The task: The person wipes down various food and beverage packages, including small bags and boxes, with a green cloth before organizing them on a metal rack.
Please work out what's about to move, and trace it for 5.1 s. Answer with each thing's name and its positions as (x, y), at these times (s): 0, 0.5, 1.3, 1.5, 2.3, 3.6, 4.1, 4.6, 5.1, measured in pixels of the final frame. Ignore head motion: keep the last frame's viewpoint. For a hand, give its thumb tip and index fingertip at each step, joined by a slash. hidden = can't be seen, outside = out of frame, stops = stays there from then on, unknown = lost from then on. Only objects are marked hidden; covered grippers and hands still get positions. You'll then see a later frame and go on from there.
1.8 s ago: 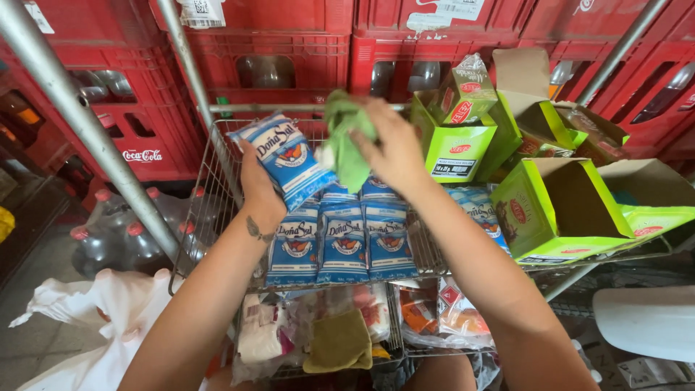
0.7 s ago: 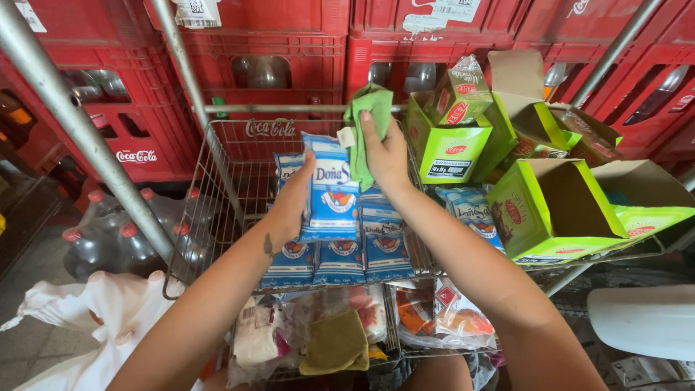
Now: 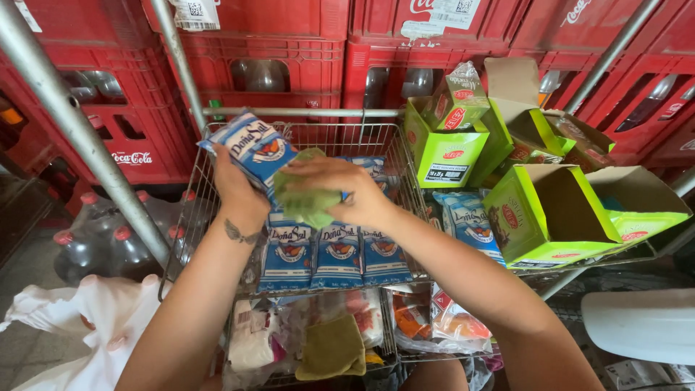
green cleaning cloth: (305, 193) (323, 170) (316, 170) (321, 162) (300, 185) (327, 184) (295, 208) (319, 148) (285, 176)
blue Doña Sal salt bag: (258, 155) (287, 177) (321, 216) (319, 217) (237, 169) (291, 156) (268, 179) (257, 172) (278, 182)
left hand: (214, 147)/(245, 141) (245, 150)/(283, 145) (271, 147)/(300, 166) (273, 145)/(308, 168) (169, 155)/(218, 145) (268, 151)/(290, 178) (252, 147)/(277, 159) (218, 148)/(251, 155) (255, 145)/(289, 145)
right hand: (305, 199)/(291, 188) (321, 164)/(314, 143) (305, 168)/(305, 138) (307, 163)/(313, 168) (297, 180)/(290, 162) (289, 167)/(307, 161) (281, 210)/(282, 194) (311, 137)/(320, 106) (279, 190)/(263, 149)

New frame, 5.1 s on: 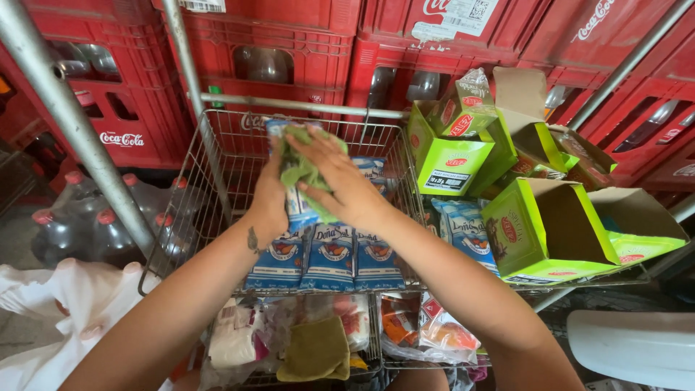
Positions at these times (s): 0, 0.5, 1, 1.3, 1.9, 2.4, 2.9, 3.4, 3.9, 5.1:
green cleaning cloth: (307, 168) (338, 148) (293, 185) (294, 185) (324, 164) (303, 190) (311, 203) (332, 197) (343, 176) (337, 179)
blue Doña Sal salt bag: (295, 174) (324, 191) (257, 150) (278, 152) (324, 207) (281, 158) (266, 159) (285, 151) (298, 144) (245, 173)
left hand: (277, 135)/(309, 137) (316, 144)/(329, 161) (220, 140)/(259, 138) (230, 131)/(270, 125) (294, 136)/(324, 152) (222, 131)/(260, 129) (198, 114)/(236, 128) (242, 113)/(279, 138) (294, 138)/(297, 160) (261, 147)/(245, 156)
right hand: (300, 183)/(288, 139) (330, 144)/(333, 111) (299, 200)/(272, 178) (289, 206)/(265, 174) (317, 158)/(314, 125) (307, 189)/(291, 169) (289, 222)/(300, 152) (306, 183)/(318, 166) (328, 136)/(326, 148) (325, 137)/(321, 143)

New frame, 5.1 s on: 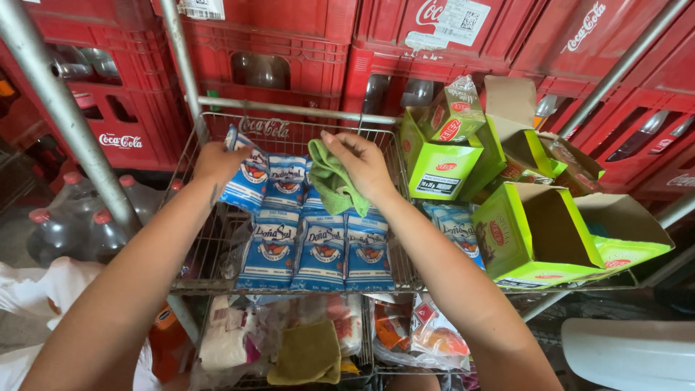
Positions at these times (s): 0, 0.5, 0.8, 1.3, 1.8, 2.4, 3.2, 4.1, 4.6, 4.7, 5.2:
green cleaning cloth: (335, 179) (333, 178) (331, 179) (329, 181) (333, 178) (340, 219) (352, 212) (362, 213) stops
blue Doña Sal salt bag: (245, 174) (246, 173) (243, 173) (244, 179) (240, 175) (235, 165) stops
blue Doña Sal salt bag: (457, 234) (457, 234) (457, 234) (457, 234) (457, 234) (457, 234) (457, 234) (455, 236) (463, 184) (457, 174) (359, 124)
left hand: (262, 149)/(246, 158) (255, 161)/(244, 164) (244, 161)/(237, 164) (245, 172)/(227, 157) (259, 180)/(252, 161) (307, 180)/(294, 188) (315, 199)/(302, 203) (325, 201)/(315, 208) (340, 189)/(334, 184) (339, 191)/(333, 186) (326, 179)/(337, 168)
right hand: (323, 139)/(319, 145) (318, 144)/(316, 149) (316, 144)/(313, 150) (315, 147)/(312, 153) (320, 151)/(322, 154) (319, 188)/(323, 190) (411, 184)/(421, 180) (447, 216)/(457, 227) (467, 185)/(467, 202) (483, 165)/(472, 186) (372, 105)/(373, 128)

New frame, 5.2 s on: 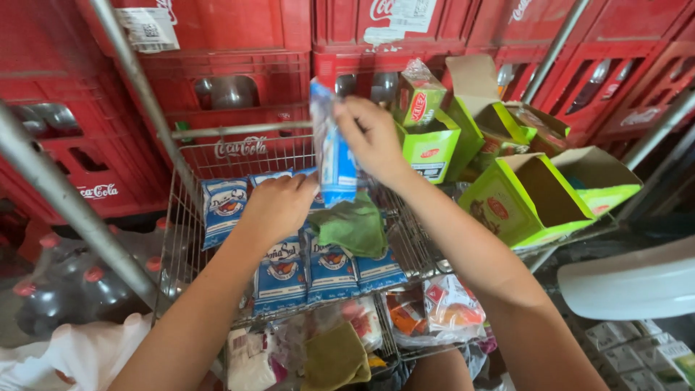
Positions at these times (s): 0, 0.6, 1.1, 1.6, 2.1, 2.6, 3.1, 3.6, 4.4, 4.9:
green cleaning cloth: (351, 226) (351, 226) (351, 226) (327, 215) (272, 186) (279, 176) (279, 173) (268, 198) (263, 204) (293, 181)
blue Doña Sal salt bag: (333, 147) (317, 180) (290, 193) (248, 179) (251, 178) (276, 205) (275, 203) (242, 173) (248, 179) (287, 219)
left hand: (306, 191)/(315, 178) (330, 166)/(306, 164) (291, 150)/(289, 170) (234, 153)/(249, 168) (218, 152)/(257, 151) (243, 148)/(271, 151) (250, 155)/(261, 148) (189, 165)/(222, 148) (196, 157)/(236, 148) (270, 166)/(278, 160)
right hand: (337, 110)/(343, 132) (311, 149)/(328, 176) (312, 166)/(315, 165) (321, 222)/(307, 203) (286, 186)/(273, 175) (280, 180)/(267, 149) (287, 178)/(269, 153) (272, 211)/(260, 200) (263, 225)/(244, 195) (280, 176)/(271, 152)

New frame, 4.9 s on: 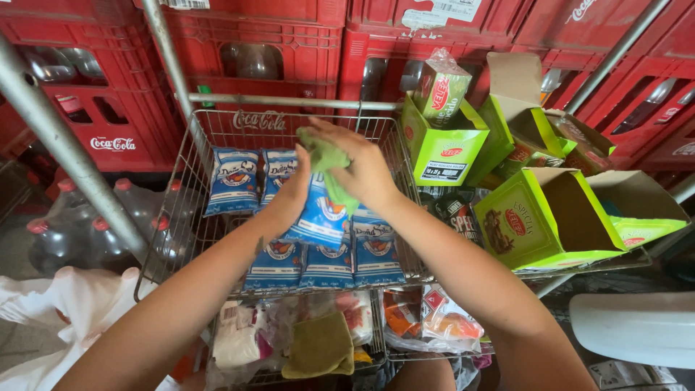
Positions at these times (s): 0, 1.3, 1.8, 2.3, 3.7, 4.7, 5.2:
green cleaning cloth: (328, 165) (328, 196) (338, 172) (351, 166) (287, 172) (299, 161) (279, 176)
blue Doña Sal salt bag: (323, 206) (266, 145) (298, 151) (297, 166) (272, 138) (308, 196) (258, 152)
left hand: (303, 146)/(310, 141) (218, 126)/(258, 121) (278, 138)/(302, 167) (275, 141)/(303, 152) (238, 125)/(297, 122) (267, 139)/(309, 143) (196, 127)/(231, 130)
right hand: (311, 157)/(305, 131) (294, 172)/(305, 176) (314, 168)/(327, 145) (308, 182)/(309, 169) (293, 214)/(271, 175) (303, 179)/(289, 146) (290, 210)/(262, 185)

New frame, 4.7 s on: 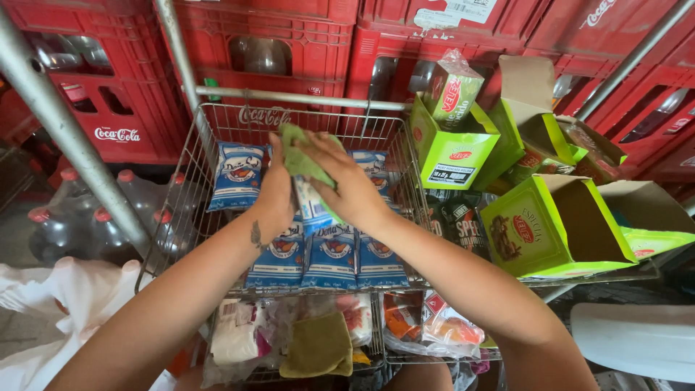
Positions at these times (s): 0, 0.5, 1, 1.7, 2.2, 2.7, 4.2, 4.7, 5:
green cleaning cloth: (307, 157) (287, 172) (296, 164) (307, 159) (298, 179) (330, 182) (341, 170) (328, 196) (338, 181)
blue Doña Sal salt bag: (314, 193) (266, 147) (284, 143) (299, 177) (265, 141) (275, 151) (323, 128) (285, 145) (263, 145)
left hand: (275, 134)/(316, 140) (206, 120)/(240, 124) (228, 118)/(278, 103) (248, 125)/(304, 122) (194, 108)/(235, 107) (222, 106)/(258, 113) (290, 136)/(308, 167) (257, 120)/(282, 143) (267, 107)/(263, 139)
right hand: (310, 176)/(297, 142) (296, 206)/(270, 181) (297, 195)/(277, 162) (306, 172)/(302, 143) (300, 196)/(294, 177) (311, 214)/(317, 132) (348, 125)/(340, 134) (314, 159)/(308, 158) (323, 145)/(321, 151)

